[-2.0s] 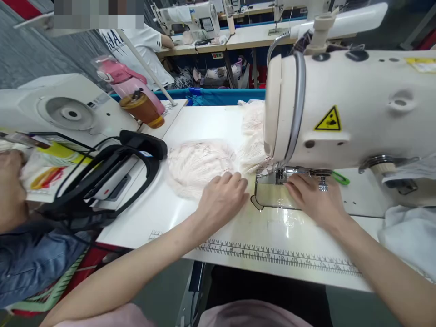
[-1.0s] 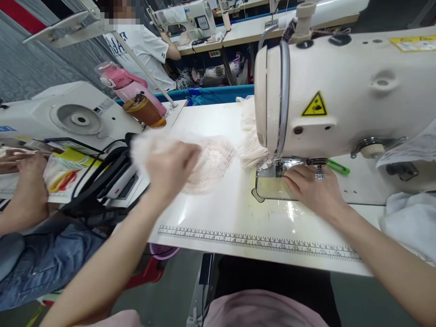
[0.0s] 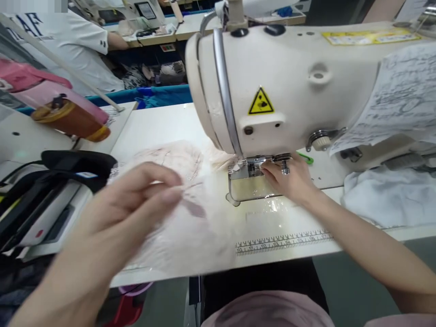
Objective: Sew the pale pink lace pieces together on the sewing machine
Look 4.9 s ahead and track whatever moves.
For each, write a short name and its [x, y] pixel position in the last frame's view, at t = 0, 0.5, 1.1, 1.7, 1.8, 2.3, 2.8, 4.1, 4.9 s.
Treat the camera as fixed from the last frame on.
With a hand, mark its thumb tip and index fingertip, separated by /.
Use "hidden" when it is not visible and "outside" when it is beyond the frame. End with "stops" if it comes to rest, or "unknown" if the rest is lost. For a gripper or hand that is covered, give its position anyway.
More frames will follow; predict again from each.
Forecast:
pale pink lace piece: [197, 200] [247, 217] [246, 209] [247, 208] [247, 207] [246, 204] [238, 191] [237, 181] [237, 179]
right hand: [266, 165]/[264, 167] [270, 171]/[258, 173] [268, 175]/[254, 169] [264, 176]/[255, 170] [264, 176]/[255, 170] [269, 173]/[257, 171] [269, 187]/[265, 195] [255, 192]/[251, 193] [260, 182]/[255, 185]

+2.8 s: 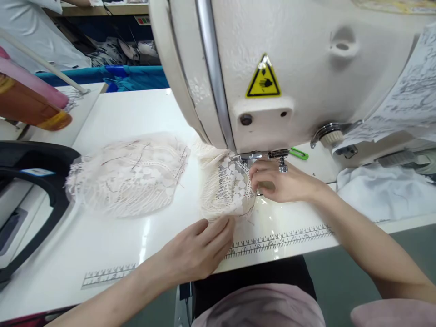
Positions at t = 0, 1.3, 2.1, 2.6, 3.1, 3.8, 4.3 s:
pale pink lace piece: [230, 189] [228, 178] [228, 175] [223, 172] [227, 171] [224, 169] [220, 167]
left hand: [226, 238]/[234, 232] [236, 199]/[245, 190] [238, 196]/[249, 183] [227, 193]/[238, 188] [225, 187]/[233, 182] [233, 187]/[242, 171] [239, 188]/[246, 172]
right hand: [263, 185]/[259, 193] [248, 191]/[244, 192] [254, 180]/[248, 183] [246, 189]/[241, 192] [244, 184]/[238, 188] [252, 177]/[245, 183] [255, 174]/[247, 176]

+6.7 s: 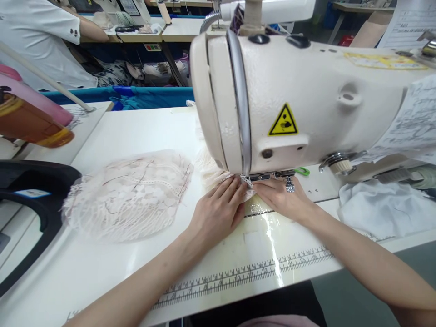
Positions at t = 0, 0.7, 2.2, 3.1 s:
left hand: [244, 202]/[249, 185] [238, 201]/[244, 193] [242, 201]/[245, 185] [240, 201]/[248, 187]
right hand: [262, 187]/[256, 187] [261, 191]/[249, 195] [258, 189]/[250, 192] [255, 189]/[250, 187]

